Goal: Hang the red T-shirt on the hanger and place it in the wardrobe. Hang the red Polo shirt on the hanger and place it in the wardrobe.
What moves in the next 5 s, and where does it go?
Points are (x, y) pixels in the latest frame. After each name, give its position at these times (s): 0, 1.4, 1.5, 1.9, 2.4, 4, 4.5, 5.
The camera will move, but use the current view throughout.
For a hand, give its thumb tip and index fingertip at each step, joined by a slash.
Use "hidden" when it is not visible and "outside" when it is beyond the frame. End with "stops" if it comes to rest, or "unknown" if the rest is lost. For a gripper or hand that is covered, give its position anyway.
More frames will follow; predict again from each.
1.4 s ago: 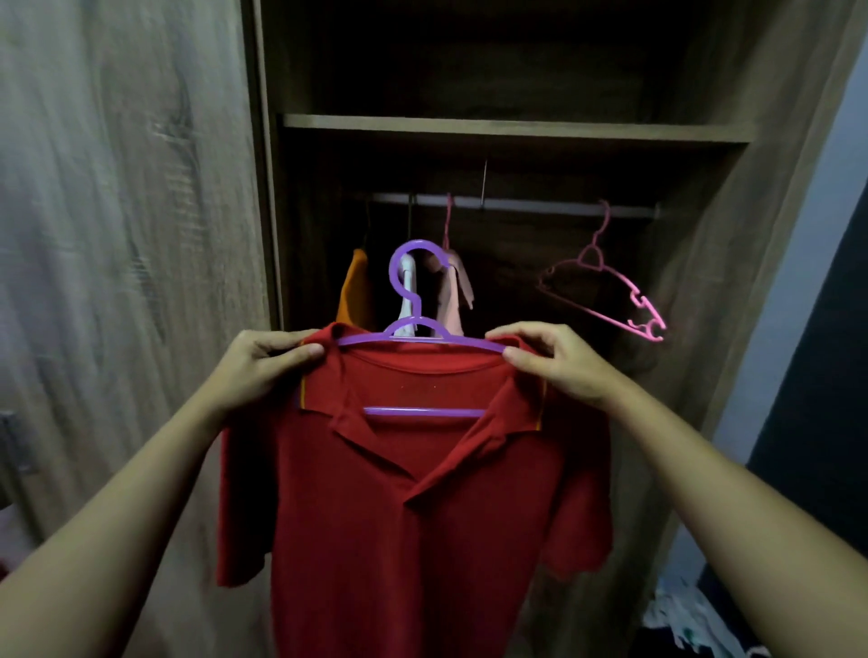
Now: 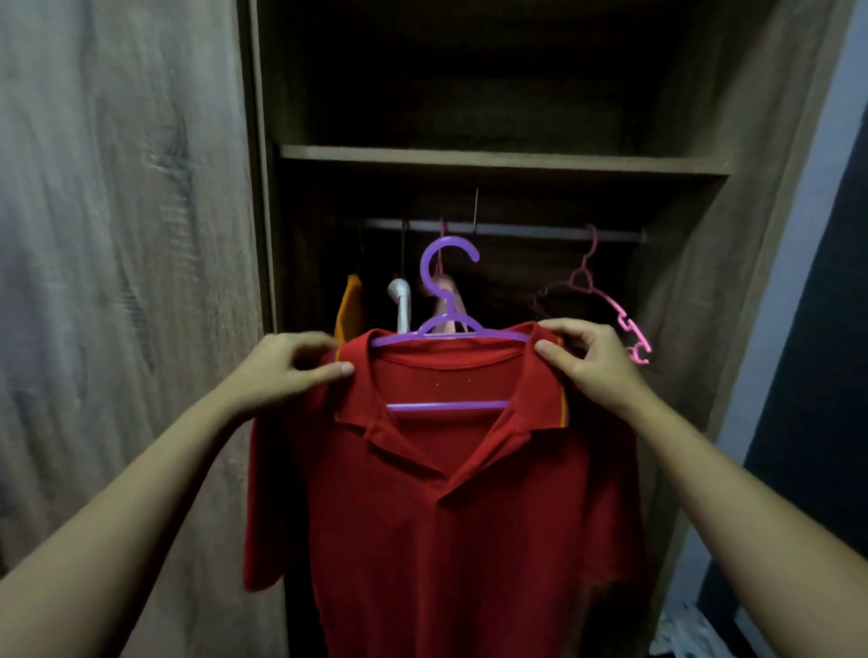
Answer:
plain red collared T-shirt: (445, 505) (513, 332) (507, 322) (492, 331) (510, 374) stops
purple plastic hanger: (449, 328) (511, 259) (504, 247) (490, 258) stops
red polo shirt with deer logo: hidden hidden hidden hidden hidden outside outside (299, 584)
left hand: (352, 369)/(351, 356) (553, 335)/(535, 300) (549, 322)/(531, 290) (534, 334)/(515, 302) (520, 333)/(488, 306) outside unknown
right hand: (534, 348)/(529, 325) (509, 282)/(504, 281) (505, 271)/(500, 267) (489, 283)/(482, 279) (512, 260)/(507, 240) outside unknown

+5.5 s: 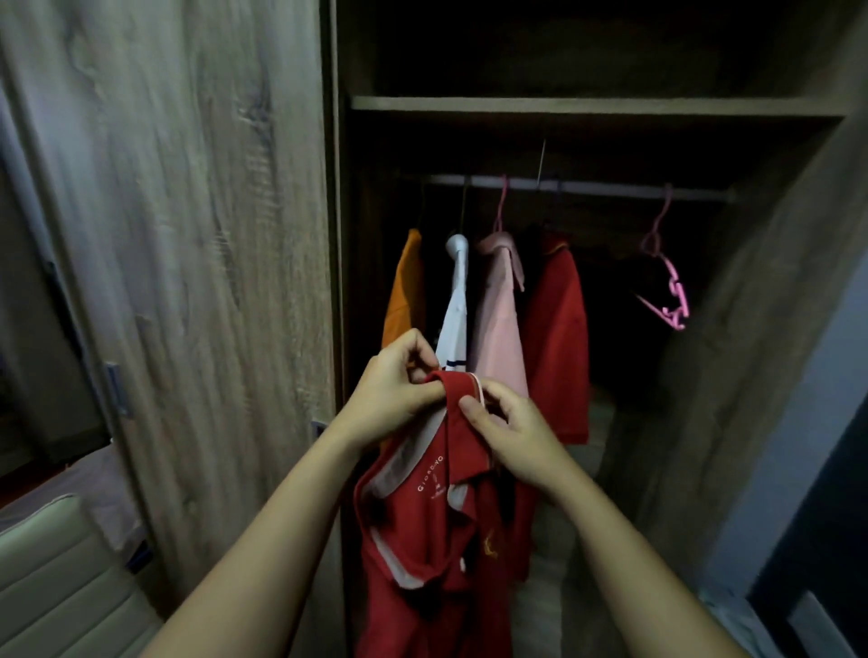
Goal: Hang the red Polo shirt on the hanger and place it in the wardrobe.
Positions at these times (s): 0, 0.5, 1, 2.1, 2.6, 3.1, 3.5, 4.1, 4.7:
red polo shirt with deer logo: (437, 522) (473, 543) (439, 522) (425, 529) (496, 510) (629, 463) (660, 420) (639, 441) (569, 494)
bright pink plastic hanger: (660, 271) (660, 271) (660, 271) (660, 271) (660, 271) (660, 271) (651, 269) (627, 258) (436, 309)
left hand: (458, 385)/(434, 370) (396, 461)/(398, 455) (386, 337)/(388, 357) (377, 360)/(391, 354) (441, 333)/(454, 342) (637, 262)/(629, 279) (677, 246)/(641, 261) (628, 254)/(620, 256) (372, 331)/(385, 317)
right hand: (458, 398)/(451, 385) (520, 385)/(523, 400) (552, 390)/(538, 352) (525, 431)/(497, 441) (592, 383)/(553, 386) (674, 357)/(628, 352) (702, 345)/(656, 338) (700, 358)/(653, 341) (622, 388)/(604, 360)

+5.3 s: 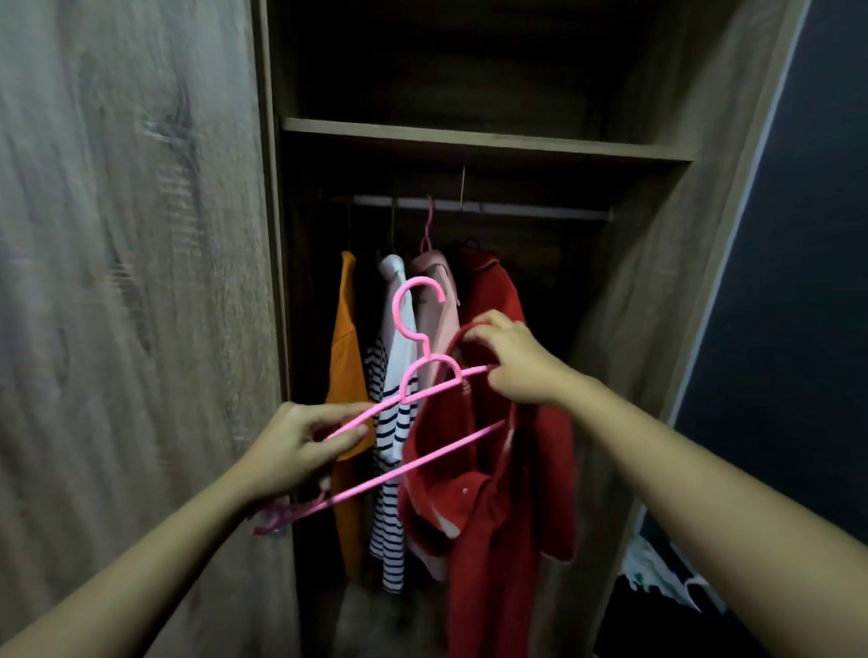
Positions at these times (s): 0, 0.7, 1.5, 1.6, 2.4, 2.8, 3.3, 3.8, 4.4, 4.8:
red polo shirt with deer logo: (488, 502) (482, 552) (462, 569) (452, 568) (400, 591) (372, 587) (331, 543) (362, 526) (371, 549) (380, 557)
bright pink plastic hanger: (427, 400) (379, 401) (459, 396) (473, 389) (399, 420) (386, 422) (323, 358) (306, 344) (392, 337) (397, 341)
left hand: (373, 436)/(388, 409) (350, 503)/(347, 485) (313, 502)/(310, 459) (296, 498)/(296, 460) (378, 548)/(386, 515) (290, 449)/(255, 461) (213, 383)/(217, 366) (204, 381)/(220, 372) (237, 406)/(247, 381) (237, 382)/(230, 402)
right hand: (493, 372)/(460, 339) (403, 359)/(449, 358) (495, 368)/(508, 374) unknown

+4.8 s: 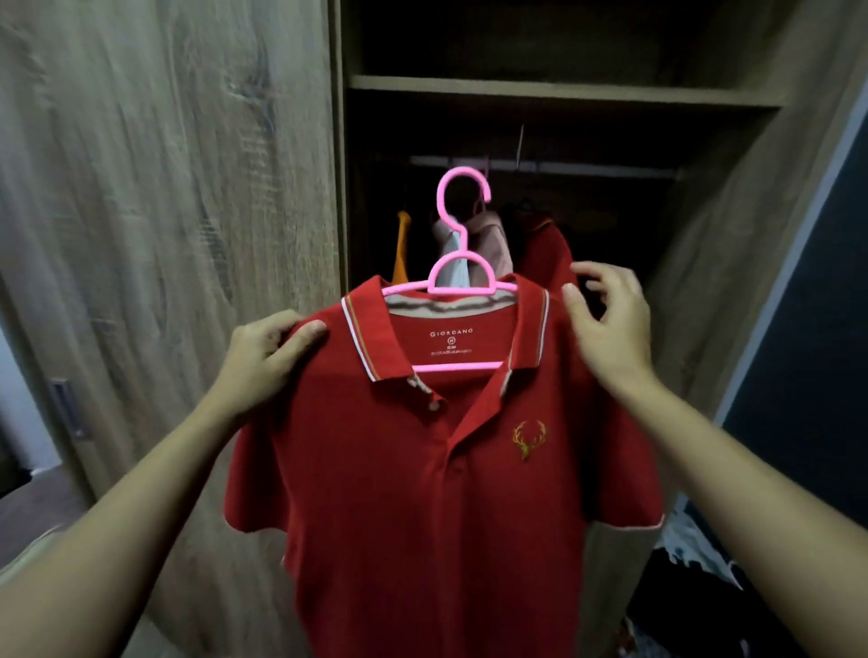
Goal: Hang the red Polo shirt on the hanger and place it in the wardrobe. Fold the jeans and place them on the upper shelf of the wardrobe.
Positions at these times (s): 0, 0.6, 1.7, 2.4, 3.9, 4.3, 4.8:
red polo shirt with deer logo: (441, 482) (534, 444) (617, 318) (613, 321) hidden hidden hidden
bright pink plastic hanger: (460, 290) (602, 309) (612, 220) (589, 219) hidden hidden hidden
left hand: (318, 321)/(310, 341) (548, 372)/(510, 367) (567, 257)/(560, 225) (589, 255)/(575, 219) (238, 595)/(197, 575) outside outside
right hand: (563, 286)/(565, 270) (556, 292)/(563, 300) (618, 238)/(609, 220) (606, 224)/(601, 221) (306, 529)/(302, 495) outside outside

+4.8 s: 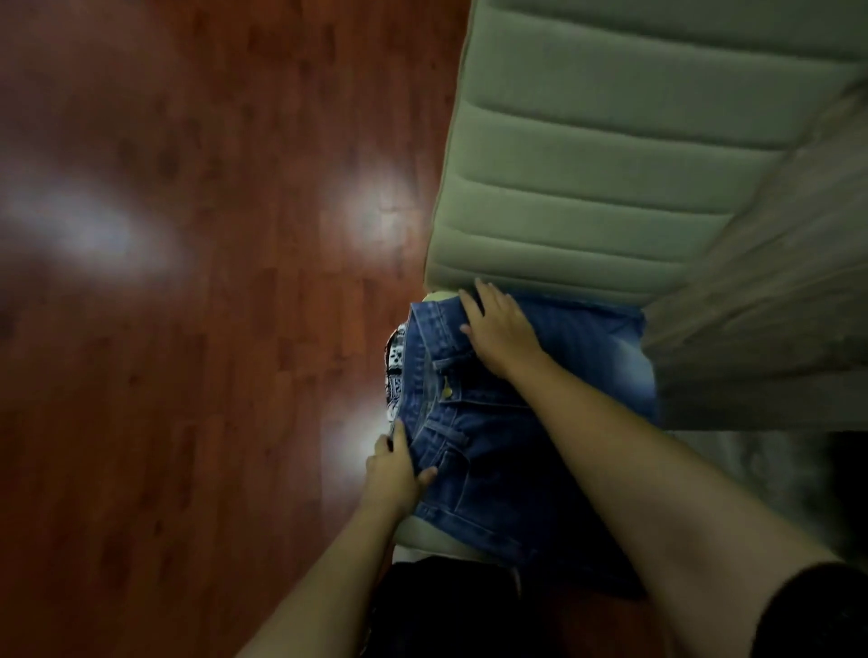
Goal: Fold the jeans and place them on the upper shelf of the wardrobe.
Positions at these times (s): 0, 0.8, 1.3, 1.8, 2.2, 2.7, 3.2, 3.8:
blue jeans: (522, 434) (543, 436) outside hidden hidden hidden hidden hidden
left hand: (433, 466)/(393, 418) (490, 471)/(494, 443) outside unknown
right hand: (465, 320)/(468, 285) (542, 313)/(557, 297) unknown

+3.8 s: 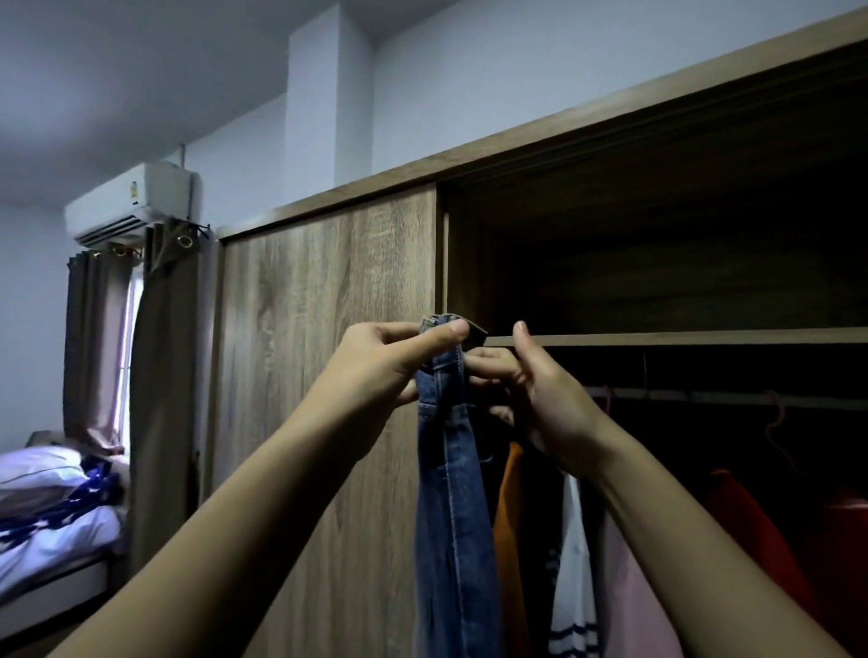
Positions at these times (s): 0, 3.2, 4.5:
blue jeans: (454, 495) outside outside
left hand: (459, 331)/(462, 342) (339, 592)/(351, 576) (272, 487)/(292, 517)
right hand: (511, 324)/(440, 367) (501, 570)/(494, 556) (489, 563)/(491, 509)

